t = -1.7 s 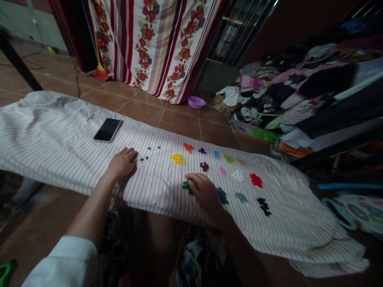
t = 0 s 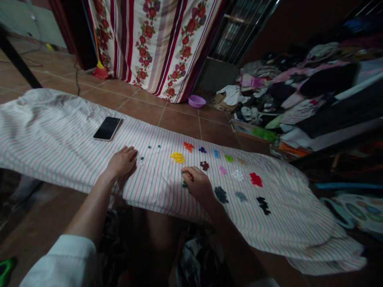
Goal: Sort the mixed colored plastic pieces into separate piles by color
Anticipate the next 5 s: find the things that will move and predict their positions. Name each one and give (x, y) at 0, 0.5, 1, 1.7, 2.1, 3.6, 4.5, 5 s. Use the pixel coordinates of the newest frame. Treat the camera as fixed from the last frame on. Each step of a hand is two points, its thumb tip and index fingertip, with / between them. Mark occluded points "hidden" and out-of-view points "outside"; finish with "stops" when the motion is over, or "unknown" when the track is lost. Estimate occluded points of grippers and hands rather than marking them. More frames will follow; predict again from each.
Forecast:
right hand: (186, 174)/(181, 173) (191, 184)/(186, 184) (186, 177)/(180, 177) (163, 150)/(156, 150) (161, 150)/(155, 153) (188, 184)/(187, 177) (191, 189)/(188, 185) (191, 187)/(187, 185)

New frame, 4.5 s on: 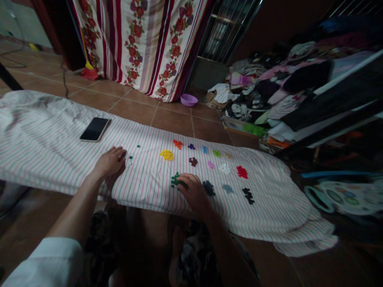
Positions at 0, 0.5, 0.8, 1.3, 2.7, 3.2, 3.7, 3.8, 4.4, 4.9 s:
right hand: (180, 185)/(176, 181) (179, 183)/(176, 180) (174, 173)/(168, 171) (143, 150)/(136, 147) (184, 176)/(178, 177) (182, 182)/(178, 179) (181, 179)/(175, 178) (180, 177)/(175, 177) (139, 161)/(132, 160) (137, 157)/(133, 159)

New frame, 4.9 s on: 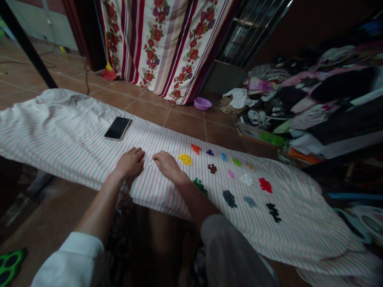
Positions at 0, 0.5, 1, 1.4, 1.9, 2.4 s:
small dark green plastic piece: (153, 159) (193, 175) hidden hidden hidden hidden
right hand: (156, 160)/(152, 161) (197, 176)/(192, 175) (202, 184)/(199, 185) (203, 183)/(197, 185) (187, 178)/(181, 178) (151, 167)/(145, 166)

